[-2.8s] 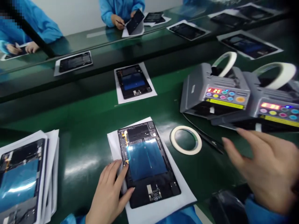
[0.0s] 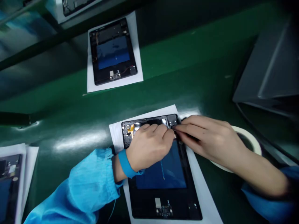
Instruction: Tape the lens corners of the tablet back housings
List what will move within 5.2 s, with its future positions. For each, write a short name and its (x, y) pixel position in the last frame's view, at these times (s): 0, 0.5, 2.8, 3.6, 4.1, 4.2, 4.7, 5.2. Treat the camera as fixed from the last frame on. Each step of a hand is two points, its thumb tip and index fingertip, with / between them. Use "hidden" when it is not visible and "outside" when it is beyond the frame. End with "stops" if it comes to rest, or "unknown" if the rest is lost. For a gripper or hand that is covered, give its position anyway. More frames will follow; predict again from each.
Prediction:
left hand: (171, 133)/(166, 138) (172, 133)/(168, 136) (133, 148)/(131, 133) (133, 147)/(132, 135) (133, 147)/(132, 135) (133, 147)/(132, 135) (133, 147)/(133, 135) (134, 147)/(132, 137)

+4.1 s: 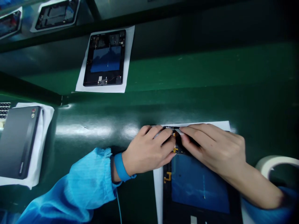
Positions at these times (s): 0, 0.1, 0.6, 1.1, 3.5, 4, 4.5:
small piece of white tape: hidden hidden hidden hidden (285, 206) (246, 153) (263, 157)
left hand: (176, 153)/(173, 138) (176, 152)/(173, 138) (176, 152)/(174, 138) (177, 152)/(172, 141) (188, 169)/(180, 152) (202, 165)/(193, 158) (198, 155)/(192, 145)
right hand: (183, 133)/(181, 131) (183, 132)/(181, 131) (183, 133)/(180, 132) (178, 135)/(177, 134) (287, 203)/(277, 193) (251, 158)/(247, 151) (267, 159)/(261, 153)

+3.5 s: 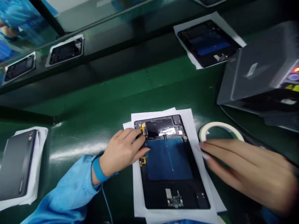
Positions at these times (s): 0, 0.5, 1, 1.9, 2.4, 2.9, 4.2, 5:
small piece of white tape: (204, 154) (186, 129) (191, 128) (146, 126) (145, 128) (141, 127) hidden hidden
small piece of white tape: hidden hidden hidden hidden hidden hidden (292, 92) (288, 96)
left hand: (149, 148)/(144, 138) (157, 143)/(153, 141) (153, 137)/(150, 131) (146, 140)/(144, 129) (145, 140)/(142, 131) (143, 139)/(140, 133) (140, 129)/(147, 123) (141, 130)/(148, 125)
right hand: (206, 153)/(198, 148) (190, 131)/(186, 127) (194, 129)/(190, 126) (149, 127)/(146, 123) (148, 128)/(145, 125) (149, 131)/(144, 126) (278, 109)/(291, 97) (283, 103)/(282, 100)

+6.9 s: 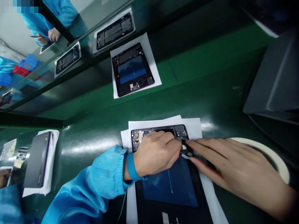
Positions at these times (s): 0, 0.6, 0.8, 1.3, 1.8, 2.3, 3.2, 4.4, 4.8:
small piece of white tape: (186, 156) (184, 142) (185, 142) (183, 144) (183, 144) (184, 143) (184, 142) (185, 139) (183, 137)
right hand: (193, 154)/(188, 143) (192, 145)/(188, 140) (192, 145)/(188, 140) (187, 145)/(188, 141) (188, 145)/(187, 142) (189, 144)/(188, 142) (191, 144)/(190, 142) (190, 141)/(190, 139) (189, 140)/(190, 138)

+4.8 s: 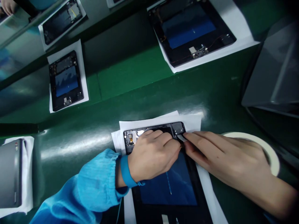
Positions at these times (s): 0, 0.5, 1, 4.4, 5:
small piece of white tape: hidden hidden hidden (200, 167) (133, 138)
left hand: (181, 146)/(173, 149) (180, 147)/(172, 148) (181, 146)/(172, 148) (134, 167)/(130, 149) (133, 163)/(131, 145)
right hand: (187, 139)/(187, 137) (188, 139)/(186, 138) (185, 139)/(183, 137) (186, 167)/(179, 163) (137, 139)/(133, 138)

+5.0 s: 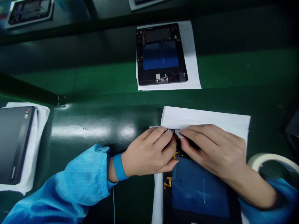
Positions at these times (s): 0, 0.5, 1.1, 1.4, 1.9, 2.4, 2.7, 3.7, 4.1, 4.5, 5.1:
small piece of white tape: hidden hidden hidden hidden outside (297, 166) (249, 169) (237, 167) (233, 166) (232, 169) (259, 153)
left hand: (180, 160)/(175, 140) (179, 159)/(174, 141) (177, 158)/(172, 143) (174, 155)/(176, 139) (172, 143)/(180, 134) (237, 179)/(218, 163) (248, 166)/(220, 155) (236, 155)/(218, 155) (234, 154)/(216, 154) (233, 155)/(216, 154) (232, 152)/(218, 155)
right hand: (183, 136)/(182, 134) (183, 137)/(183, 137) (180, 138)/(178, 135) (182, 146)/(174, 141) outside (288, 172)/(285, 169) (252, 165)/(245, 154) (246, 166)/(235, 150) (240, 165)/(229, 148) (238, 169)/(231, 154) (257, 156)/(253, 150)

